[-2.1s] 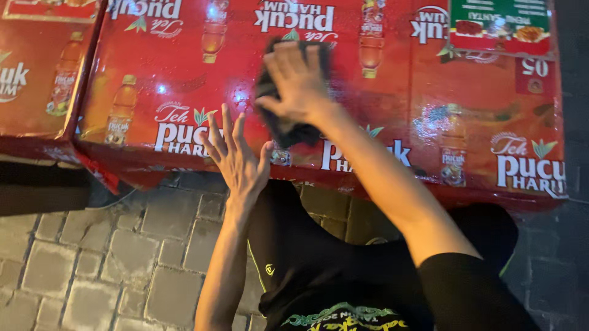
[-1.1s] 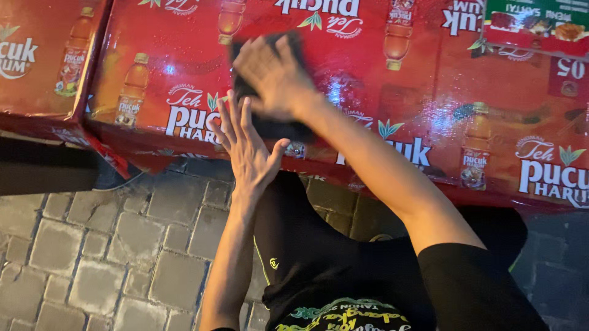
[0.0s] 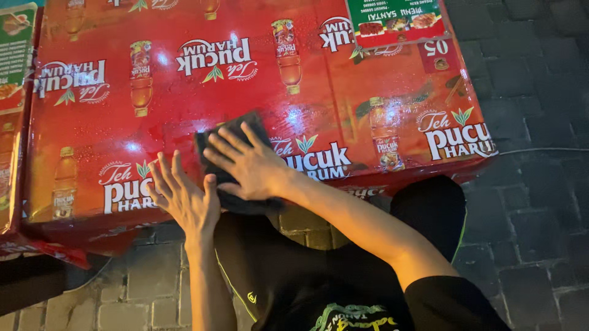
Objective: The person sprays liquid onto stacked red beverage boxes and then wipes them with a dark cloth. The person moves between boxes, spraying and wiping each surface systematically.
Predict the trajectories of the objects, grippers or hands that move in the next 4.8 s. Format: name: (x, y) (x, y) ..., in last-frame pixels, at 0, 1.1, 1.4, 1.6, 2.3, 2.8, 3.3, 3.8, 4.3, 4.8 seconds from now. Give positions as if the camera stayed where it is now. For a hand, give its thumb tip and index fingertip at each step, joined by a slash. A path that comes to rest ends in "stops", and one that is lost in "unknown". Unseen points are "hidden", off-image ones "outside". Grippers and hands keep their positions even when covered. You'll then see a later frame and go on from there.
dark cloth: (239, 164) (317, 146) (322, 120) (323, 73) (299, 26) (204, 82) (156, 153) (103, 146) (67, 154) (207, 121)
left hand: (214, 172)/(175, 152) (292, 120)/(274, 87) (265, 108)/(247, 75) (258, 114)/(238, 79) (170, 141)/(149, 118) (120, 166)/(86, 154) (84, 165)/(61, 159) (62, 173)/(27, 172) (62, 171)/(8, 186) (92, 155)/(53, 160)
right hand: (226, 187)/(212, 145) (302, 167)/(300, 124) (304, 127)/(304, 85) (308, 62)/(311, 26) (264, 17)/outside (180, 92)/(162, 63) (137, 169)/(93, 155) (81, 173)/(39, 159) (61, 185)/(19, 164) (206, 150)/(173, 124)

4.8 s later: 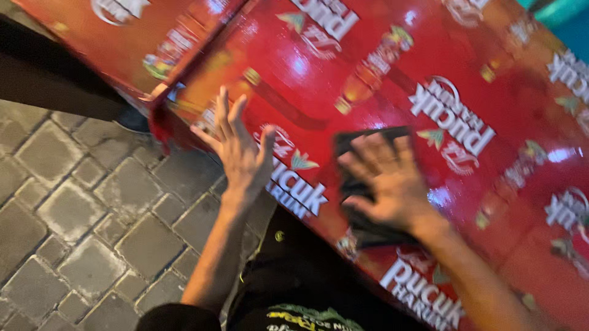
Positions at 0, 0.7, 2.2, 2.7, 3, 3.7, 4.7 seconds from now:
dark cloth: (379, 187) outside (512, 245) (574, 219) (502, 198) (471, 116) (337, 104)
left hand: (272, 128)/(239, 97) (444, 318)/(465, 272) (505, 263)/(549, 233) (490, 210)/(522, 175) (477, 204)/(506, 156) (377, 112)/(382, 60) (331, 67)/(322, 18)
right hand: (351, 202)/(350, 156) (483, 328)/(532, 321) (531, 220)/(546, 203) (580, 186)/outside (522, 176)/(547, 164) (469, 77)/(501, 51) (315, 108)/(316, 57)

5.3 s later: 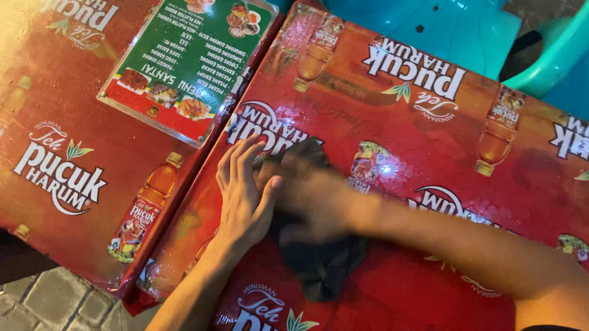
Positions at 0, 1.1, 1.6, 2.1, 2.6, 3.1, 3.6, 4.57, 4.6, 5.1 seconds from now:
dark cloth: (311, 221) (280, 181) (321, 65) (308, 171) outside outside outside outside outside outside
left hand: (283, 175)/(261, 140) (260, 148)/(231, 116) (253, 138)/(225, 108) (253, 175)/(246, 150) outside outside outside outside outside outside
right hand: (288, 219)/(266, 172) (250, 191)/(228, 151) (283, 42)/(311, 0) (267, 180)/(266, 130) outside/(409, 291) outside outside outside outside outside

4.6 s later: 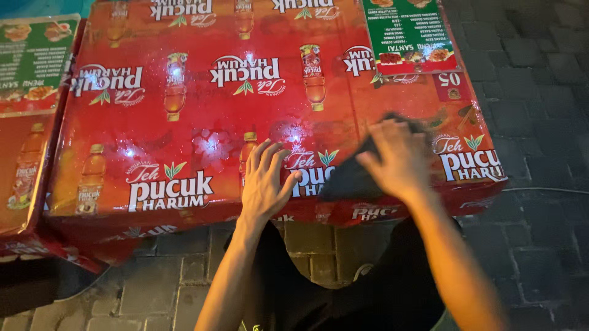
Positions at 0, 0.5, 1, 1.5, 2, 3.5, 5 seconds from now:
dark cloth: (377, 164) (322, 165) (425, 141) (328, 187) (396, 136) (420, 139) (415, 139)
left hand: (300, 173)/(286, 149) (297, 169)/(280, 145) (297, 170)/(282, 149) (294, 170)/(281, 150) (295, 168)/(282, 150) (287, 163)/(280, 152) (290, 165)/(282, 154)
right hand: (365, 158)/(378, 127) (300, 160)/(305, 131) (410, 118)/(437, 94) (307, 187)/(312, 150) (362, 125)/(387, 101) (417, 111)/(437, 91) (385, 126)/(399, 102)

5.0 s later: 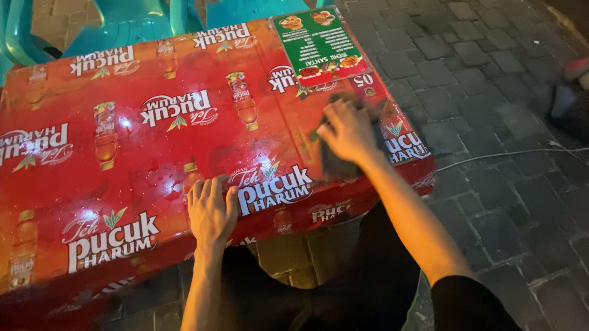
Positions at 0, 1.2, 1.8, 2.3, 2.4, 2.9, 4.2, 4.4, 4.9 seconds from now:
dark cloth: (350, 138) (323, 158) (304, 164) (356, 134) (324, 152) (364, 130) (377, 137) (320, 165) (332, 145)
left hand: (236, 186)/(227, 177) (236, 183)/(225, 174) (234, 181)/(223, 172) (236, 181)/(226, 174) (235, 181)/(225, 174) (235, 180)/(224, 174) (295, 164)/(273, 146) (291, 163)/(269, 143) (292, 162)/(266, 142)
right hand: (321, 131)/(328, 109) (295, 169)/(288, 149) (275, 182)/(266, 158) (314, 133)/(318, 112) (285, 166)/(282, 141) (330, 121)/(335, 99) (334, 129)/(342, 107) (294, 180)/(288, 152) (296, 152)/(292, 128)

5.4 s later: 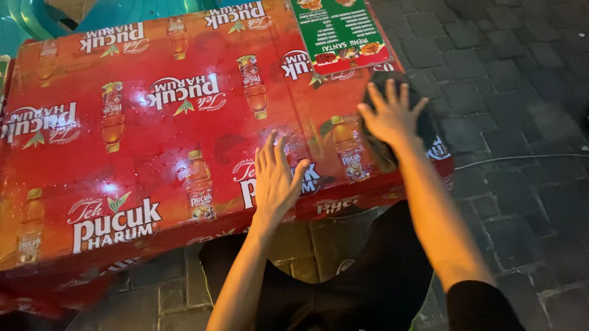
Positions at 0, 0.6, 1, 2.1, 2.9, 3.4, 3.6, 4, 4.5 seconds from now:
dark cloth: (396, 118) (385, 139) (314, 156) (246, 157) (207, 139) hidden hidden hidden hidden
left hand: (308, 161)/(283, 137) (301, 169)/(283, 150) (301, 171)/(284, 152) (246, 187)/(238, 177) (183, 170)/(165, 157) unknown
right hand: (354, 108)/(364, 83) (353, 135)/(358, 112) (283, 171)/(277, 146) (227, 198)/(194, 174) (224, 94)/(191, 113) unknown

